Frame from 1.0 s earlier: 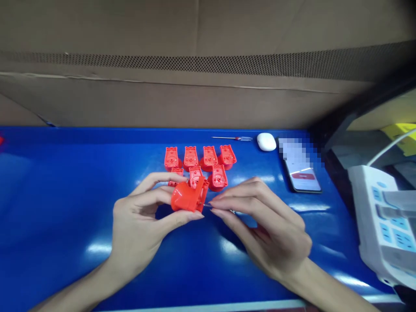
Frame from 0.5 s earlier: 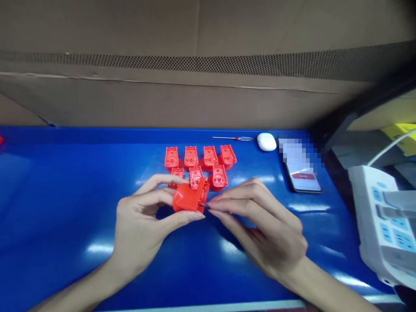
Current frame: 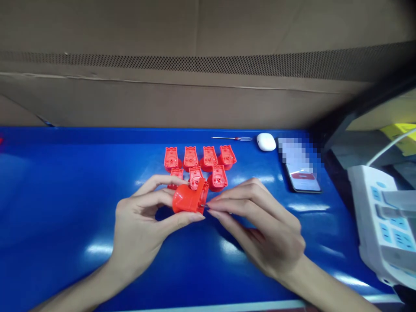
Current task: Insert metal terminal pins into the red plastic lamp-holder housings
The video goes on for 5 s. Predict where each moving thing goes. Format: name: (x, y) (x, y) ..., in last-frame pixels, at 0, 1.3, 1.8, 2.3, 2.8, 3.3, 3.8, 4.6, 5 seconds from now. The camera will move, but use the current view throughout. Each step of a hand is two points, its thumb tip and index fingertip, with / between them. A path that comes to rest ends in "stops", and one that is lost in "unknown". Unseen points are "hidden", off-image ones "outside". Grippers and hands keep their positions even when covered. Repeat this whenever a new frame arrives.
red plastic lamp-holder housing: (190, 198) (193, 201) (192, 200) (192, 200) (200, 204) (205, 208) (201, 229) (206, 228) (206, 226)
long metal pin: (205, 206) (216, 213) (207, 209) (210, 209) (221, 218) (224, 219) (209, 237) (214, 236) (214, 233)
left hand: (200, 212)/(191, 212) (202, 216)/(193, 215) (202, 214)/(193, 213) (201, 213)/(192, 212) (209, 221)/(185, 195) (210, 225)/(194, 195) (212, 240)/(207, 220) (214, 244)/(216, 228) (213, 242)/(216, 227)
right hand: (216, 210)/(211, 210) (214, 215)/(215, 220) (214, 211)/(213, 217) (214, 213)/(214, 215) (201, 230)/(208, 190) (215, 225)/(207, 189) (215, 243)/(198, 216) (226, 214)/(224, 215) (222, 212)/(222, 215)

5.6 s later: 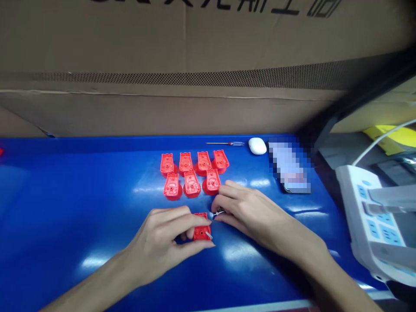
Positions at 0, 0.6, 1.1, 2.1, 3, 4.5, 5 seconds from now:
small silver-white terminal clip: hidden (215, 211) (223, 206) (215, 232) (213, 236) (218, 231) (217, 231)
left hand: (208, 242)/(210, 227) (208, 242)/(209, 221) (205, 235)/(213, 230) (208, 239)/(216, 237) (208, 237)/(212, 238) (210, 237)/(217, 234) (212, 251)/(213, 216)
right hand: (217, 216)/(218, 217) (215, 215)/(214, 214) (217, 212)/(214, 213) (223, 237)/(218, 237) (219, 243)/(203, 244) (220, 236)/(223, 236) (219, 238)/(220, 235)

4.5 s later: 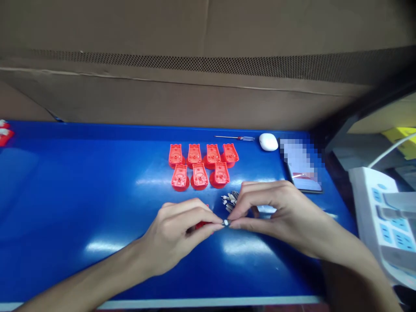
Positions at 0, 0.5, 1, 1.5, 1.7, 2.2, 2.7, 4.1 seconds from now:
red plastic lamp-holder housing: (205, 221) (205, 221) (209, 218) (208, 213) (208, 213) (208, 212) (208, 211) (210, 215)
left hand: (217, 229)/(225, 226) (219, 242)/(222, 208) (213, 234)/(221, 205) (210, 228)/(218, 202) (209, 227)/(218, 202) (208, 224)/(216, 198) (209, 223)/(216, 197) (208, 229)/(213, 188)
right hand: (230, 228)/(231, 229) (228, 230)/(229, 227) (222, 246)/(221, 234) (252, 184)/(251, 185) (245, 188)/(246, 189) (245, 182)/(245, 185) (241, 183)/(243, 187) (243, 185)/(245, 191)

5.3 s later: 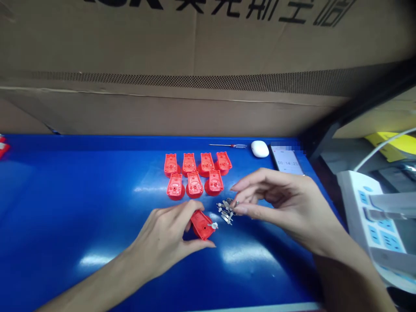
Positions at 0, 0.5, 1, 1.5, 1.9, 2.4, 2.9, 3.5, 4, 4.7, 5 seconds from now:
red plastic lamp-holder housing: (202, 224) (200, 226) (200, 228) (201, 227) (201, 228) (201, 226) (203, 227) (205, 231) (204, 230) (207, 231) (207, 244)
long metal pin: (210, 225) hidden hidden hidden hidden hidden hidden hidden hidden (217, 231) (216, 245)
small silver-white terminal clip: (214, 225) (212, 220) (213, 217) (213, 219) (214, 220) (213, 218) (214, 219) (215, 221) (215, 222) (223, 237) (221, 244)
small dark metal fastener: (233, 208) hidden hidden hidden hidden hidden (208, 227) (210, 232) (209, 231) (212, 234) (211, 249)
left hand: (211, 245)/(203, 212) (207, 238)/(194, 224) (209, 239)/(203, 227) (211, 239)/(203, 226) (210, 238)/(203, 227) (210, 239)/(202, 227) (211, 240)/(203, 226) (215, 247)/(205, 229) (212, 244)/(205, 230) (213, 245)/(209, 229) (216, 266)/(211, 243)
right hand: (236, 213)/(236, 198) (221, 254)/(213, 257) (222, 233)/(209, 230) (226, 237)/(206, 230) (225, 237)/(206, 228) (228, 238)/(203, 234) (220, 239)/(216, 236) (224, 239)/(225, 236) (216, 247)/(210, 237) (220, 253)/(221, 241) (223, 272)/(202, 223)

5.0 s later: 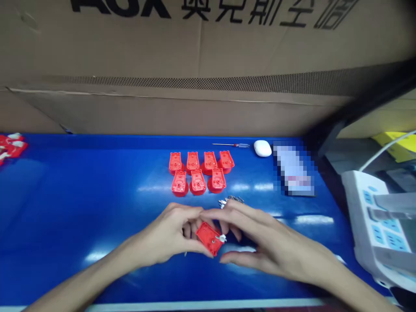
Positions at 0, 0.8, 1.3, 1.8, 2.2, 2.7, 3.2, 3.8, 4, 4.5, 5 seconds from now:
red plastic lamp-holder housing: (209, 237) (246, 197) (240, 176) (239, 179) stops
red plastic lamp-holder housing: (217, 181) (217, 181) (217, 181) (217, 181) (218, 179) (222, 185) (211, 213) stops
long metal pin: (218, 238) (265, 199) (250, 179) (250, 179) hidden hidden hidden (247, 178) stops
small silver-white terminal clip: (223, 237) (281, 198) (260, 180) (256, 177) stops
left hand: (218, 257)/(213, 237) (213, 257)/(219, 228) unknown
right hand: (225, 263)/(205, 217) (247, 209)/(241, 183) (242, 185)/(238, 168) (240, 187)/(236, 168) (240, 187)/(237, 166) (241, 188)/(237, 166) (241, 188)/(236, 166) (245, 201)/(246, 204) (238, 200)/(237, 199) (231, 201)/(234, 203) (235, 201)/(237, 206)

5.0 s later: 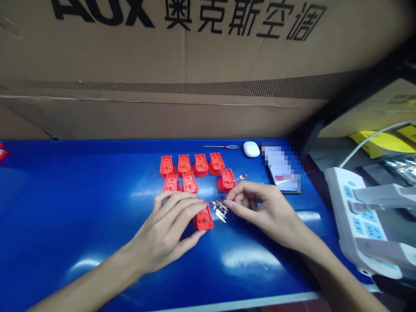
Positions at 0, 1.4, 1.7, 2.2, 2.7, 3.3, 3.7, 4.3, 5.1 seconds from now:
red plastic lamp-holder housing: (203, 218) (203, 219) (203, 219) (202, 218) (202, 218) (203, 218) (203, 219) (206, 224) (205, 233)
short metal terminal pin: (225, 200) (210, 213) (208, 215) (208, 218) (207, 222) (208, 219) (206, 222) (211, 220) (210, 220)
left hand: (201, 227)/(208, 209) (200, 227)/(205, 208) (201, 228)/(206, 209) (201, 229)/(205, 209) (201, 228)/(206, 209) (201, 228)/(206, 209) (201, 229)/(207, 209) (203, 237)/(204, 209) (202, 236)/(208, 219)
right hand: (225, 202)/(228, 207) (213, 220)/(209, 213) (214, 220)/(211, 217) (213, 225)/(211, 221) (208, 227)/(211, 225) (212, 228)/(206, 220) (207, 229)/(207, 226) (242, 208)/(241, 211) (229, 212)/(227, 210)

